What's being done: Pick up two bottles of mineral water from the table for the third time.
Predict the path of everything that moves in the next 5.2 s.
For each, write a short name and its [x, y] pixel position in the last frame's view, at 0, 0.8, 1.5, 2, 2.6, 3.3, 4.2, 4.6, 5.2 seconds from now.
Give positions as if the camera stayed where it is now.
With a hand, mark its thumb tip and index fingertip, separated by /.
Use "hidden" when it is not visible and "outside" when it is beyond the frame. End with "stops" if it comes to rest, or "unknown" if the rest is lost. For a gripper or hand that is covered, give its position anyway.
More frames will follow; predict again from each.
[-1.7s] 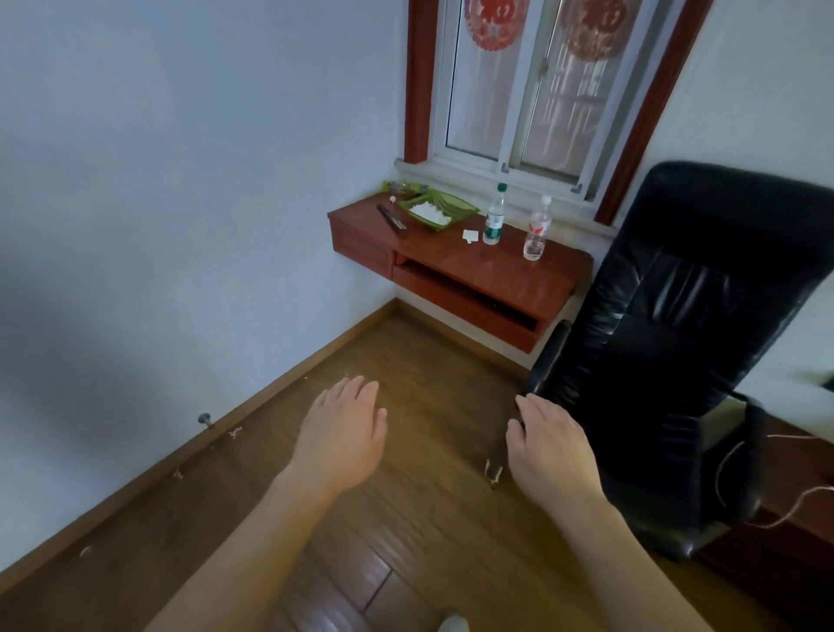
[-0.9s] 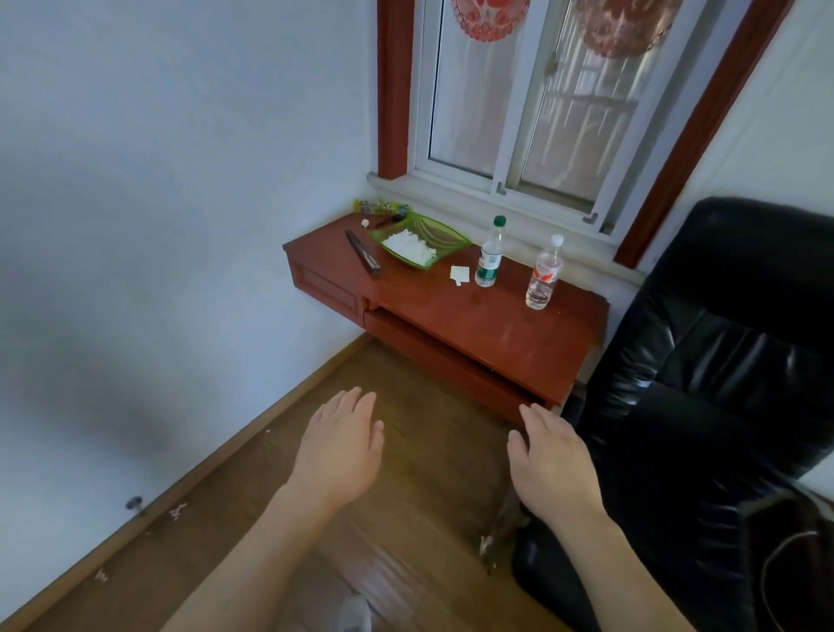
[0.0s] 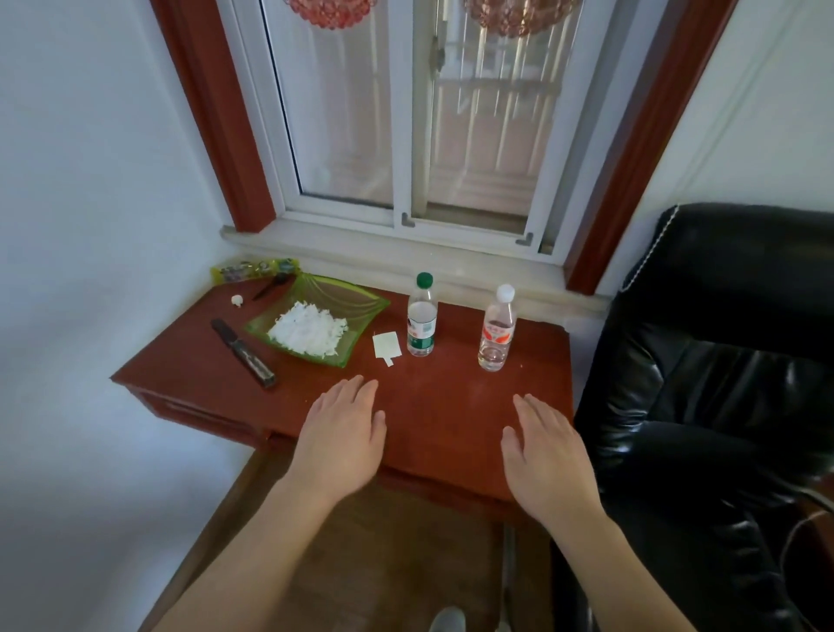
green-capped water bottle: [422, 317] [422, 317] [424, 322] [429, 321] [429, 348] [580, 516] hidden hidden hidden
white-capped red-label water bottle: [496, 330] [496, 330] [493, 333] [500, 332] [512, 374] outside hidden hidden hidden
left hand: [382, 406]/[374, 373] [432, 289]/[424, 262] [434, 293]/[432, 283] [433, 291]/[435, 275] [439, 310]/[445, 293] [621, 508]/[645, 487] unknown
right hand: [506, 420]/[518, 390] [495, 294]/[507, 276] [499, 295]/[499, 294] [509, 288]/[511, 276] [524, 326]/[537, 311] outside/[759, 621] unknown

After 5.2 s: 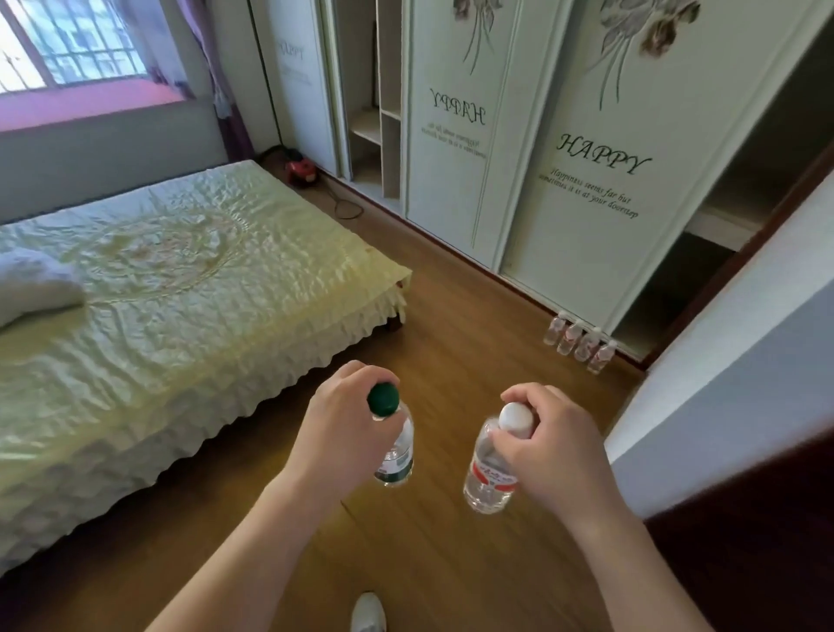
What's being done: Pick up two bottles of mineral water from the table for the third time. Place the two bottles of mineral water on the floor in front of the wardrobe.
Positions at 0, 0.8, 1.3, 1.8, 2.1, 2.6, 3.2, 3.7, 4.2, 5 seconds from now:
green-capped water bottle: [392, 438] [472, 244] [500, 190] [520, 169] [541, 167] [556, 178] [536, 245] [529, 283] [525, 297] [526, 298]
white-capped red-label water bottle: [495, 463] [523, 270] [540, 216] [546, 196] [564, 190] [571, 194] [544, 259] [534, 296] [532, 307] [532, 307]
left hand: [400, 405]/[401, 381] [483, 228]/[485, 216] [509, 178]/[512, 168] [528, 162]/[534, 153] [547, 160]/[552, 153] [559, 173]/[563, 167] [539, 243]/[543, 239] [530, 282]/[533, 280] [527, 296]/[531, 293] [528, 297]/[533, 293]
right hand: [497, 427]/[499, 402] [525, 245]/[536, 231] [545, 193]/[553, 185] [554, 178]/[565, 171] [569, 173]/[580, 165] [573, 185]/[578, 176] [546, 252]/[550, 247] [534, 290]/[538, 286] [533, 300]/[537, 297] [534, 299]/[542, 296]

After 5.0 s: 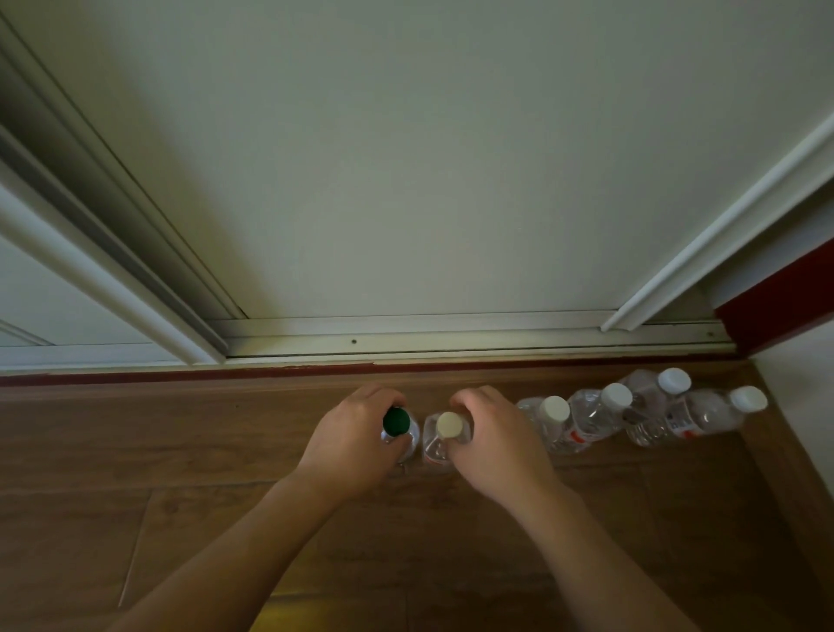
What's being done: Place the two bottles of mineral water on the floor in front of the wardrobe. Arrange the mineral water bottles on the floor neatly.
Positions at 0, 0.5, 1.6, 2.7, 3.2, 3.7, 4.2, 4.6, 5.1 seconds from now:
white-capped red-label water bottle: [442, 438] [474, 435] stops
white-capped red-label water bottle: [652, 403] [652, 403] [652, 403] [673, 414] [693, 448] [691, 465] [690, 471] [693, 466] [702, 457]
white-capped red-label water bottle: [711, 412] [711, 412] [711, 412] [698, 421] [718, 434] [724, 452] [719, 462] [722, 461] [724, 450]
left hand: [410, 431]/[409, 394] [405, 370]/[397, 335] [774, 384]/[742, 354] [689, 415]/[700, 386] [720, 433]/[729, 404] [722, 451]/[728, 433] [718, 456]/[731, 437] [712, 451]/[738, 440] [715, 441]/[746, 434]
right hand: [442, 429]/[449, 387] [485, 371]/[483, 348] outside/[830, 348] [739, 414]/[728, 379] [755, 423]/[744, 399] [756, 449]/[762, 427] [752, 461]/[759, 439] [756, 458]/[761, 433] [755, 446]/[759, 421]

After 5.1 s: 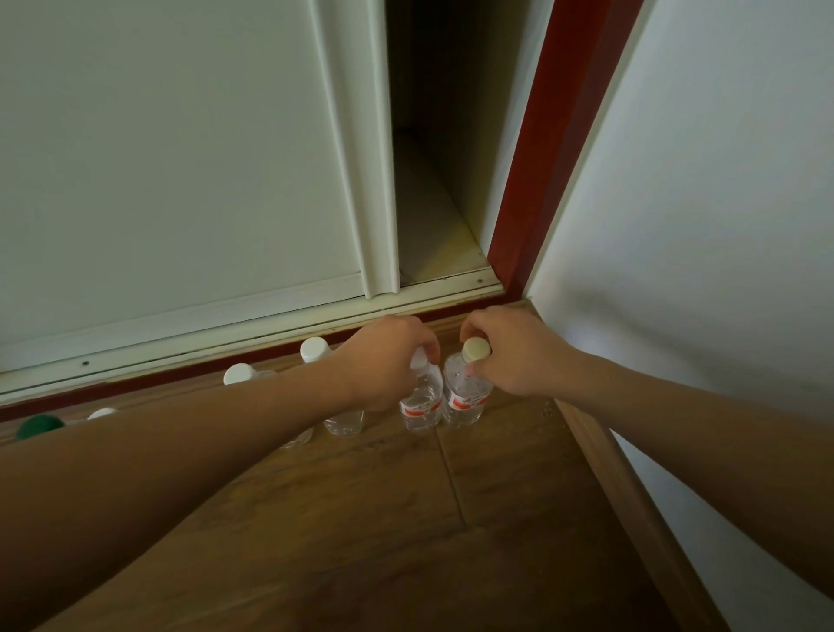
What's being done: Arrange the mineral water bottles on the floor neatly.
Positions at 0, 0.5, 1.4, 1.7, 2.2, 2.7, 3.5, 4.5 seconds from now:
white-capped red-label water bottle: [421, 394] [430, 385] [434, 382] [433, 382] [434, 383] [433, 383] [434, 381] [427, 395]
white-capped red-label water bottle: [467, 384] [473, 371] [475, 369] [474, 370] [476, 369] [476, 371] [475, 369] [475, 387]
left hand: [410, 371]/[440, 358] [426, 362]/[448, 345] [426, 360]/[455, 345] [427, 360]/[455, 344] [426, 359]/[456, 345] [429, 358]/[456, 345] [434, 362]/[457, 336] [407, 355]/[414, 308]
right hand: [463, 369]/[457, 343] [470, 355]/[467, 331] [475, 350]/[470, 328] [473, 351]/[468, 329] [473, 350]/[470, 329] [477, 352]/[472, 330] [478, 356]/[470, 327] [431, 340]/[419, 305]

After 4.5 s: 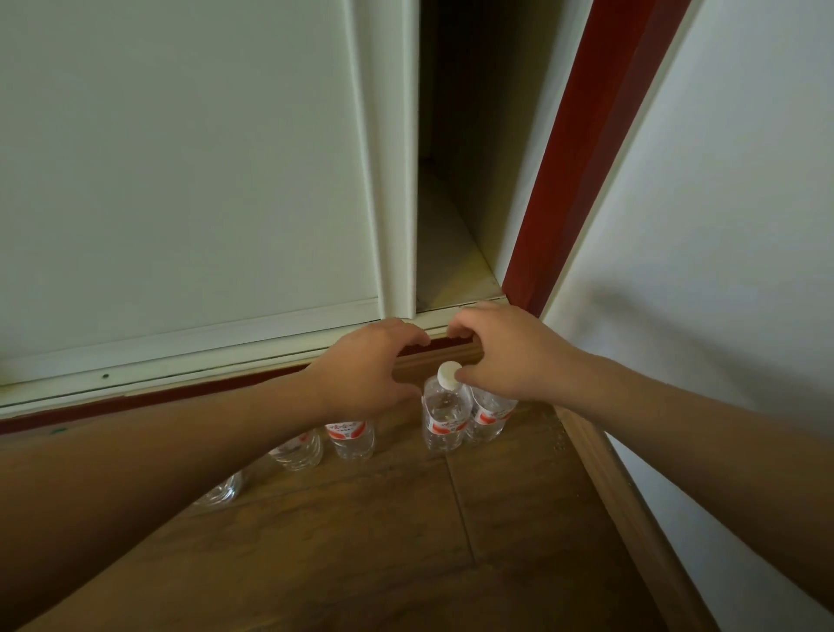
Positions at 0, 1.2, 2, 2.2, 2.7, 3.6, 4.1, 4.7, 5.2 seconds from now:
white-capped red-label water bottle: [296, 448] [268, 429] [291, 433] [297, 433] [330, 433] [341, 428] [351, 429] stops
white-capped red-label water bottle: [349, 434] [335, 414] [362, 416] [370, 412] [386, 415] [392, 414] [398, 418] stops
left hand: [426, 384]/[434, 337] [278, 411]/[285, 386] [298, 410]/[311, 388] [314, 405]/[313, 386] [349, 396]/[331, 386] [353, 406]/[354, 385] [362, 404]/[360, 382] stops
right hand: [450, 370]/[439, 334] [320, 395]/[309, 369] [351, 399]/[340, 377] [360, 394]/[350, 375] [376, 391]/[367, 373] [386, 388]/[373, 374] [388, 391]/[378, 378] stops

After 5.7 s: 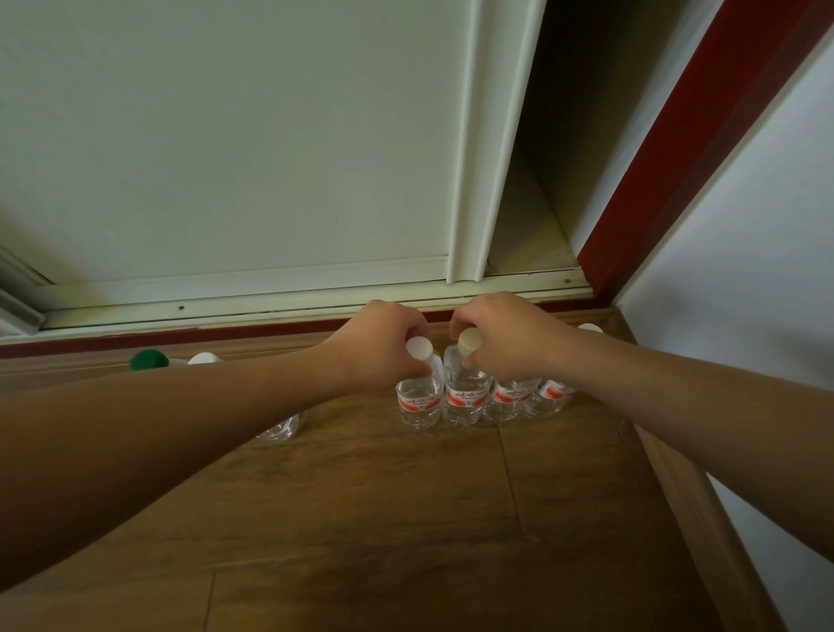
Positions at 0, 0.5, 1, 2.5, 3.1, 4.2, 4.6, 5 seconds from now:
left hand: [434, 366]/[431, 341] [436, 364]/[433, 339] [436, 367]/[433, 341] [437, 363]/[433, 339] [437, 366]/[435, 339] [426, 363]/[415, 322] [415, 358]/[411, 315] [391, 353]/[385, 306]
right hand: [460, 354]/[449, 336] [462, 353]/[451, 332] [466, 351]/[452, 332] [472, 349]/[453, 329] [473, 351]/[454, 329] [469, 337]/[448, 303] [463, 345]/[443, 308] [431, 335]/[414, 294]

